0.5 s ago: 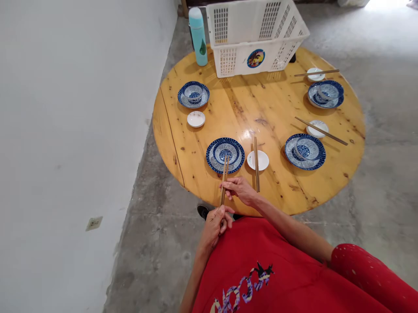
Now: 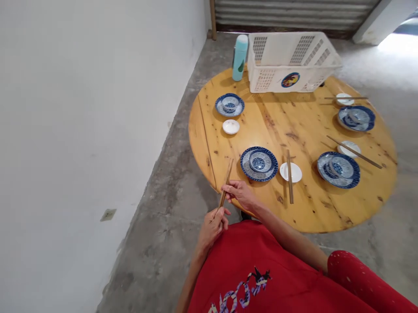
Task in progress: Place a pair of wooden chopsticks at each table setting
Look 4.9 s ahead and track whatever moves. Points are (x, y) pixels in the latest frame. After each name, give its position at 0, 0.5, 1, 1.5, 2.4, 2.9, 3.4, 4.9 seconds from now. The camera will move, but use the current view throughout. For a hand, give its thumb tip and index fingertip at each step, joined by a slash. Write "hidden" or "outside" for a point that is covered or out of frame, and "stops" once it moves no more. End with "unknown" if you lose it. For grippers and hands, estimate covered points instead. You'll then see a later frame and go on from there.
pair of wooden chopsticks: (227, 183) (193, 187) (183, 154) (186, 132) (203, 124) (217, 127) (225, 128) (225, 127)
left hand: (223, 209)/(228, 217) (174, 210)/(184, 215) (145, 164)/(160, 162) (169, 131)/(177, 141) (181, 119)/(181, 127) (197, 124)/(195, 131) (207, 127)/(204, 133) (210, 122)/(207, 131)
right hand: (222, 188)/(223, 193) (182, 181)/(188, 185) (174, 146)/(178, 151) (178, 119)/(181, 127) (196, 110)/(196, 119) (213, 117)/(212, 123) (213, 120)/(212, 127) (217, 122)/(213, 130)

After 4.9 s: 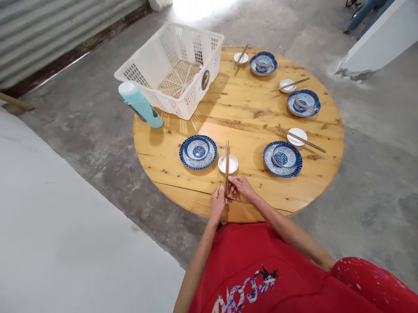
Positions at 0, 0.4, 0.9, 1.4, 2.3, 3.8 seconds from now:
left hand: (223, 186)/(227, 193) (207, 195)/(211, 199) (205, 202)/(208, 204) (206, 205)/(209, 206) (207, 204)/(209, 204) (209, 205)/(211, 203)
right hand: (228, 177)/(230, 185) (245, 185)/(243, 191) (258, 200)/(255, 202) (257, 204)/(254, 208) (256, 207)/(255, 212) (293, 200)/(288, 201)

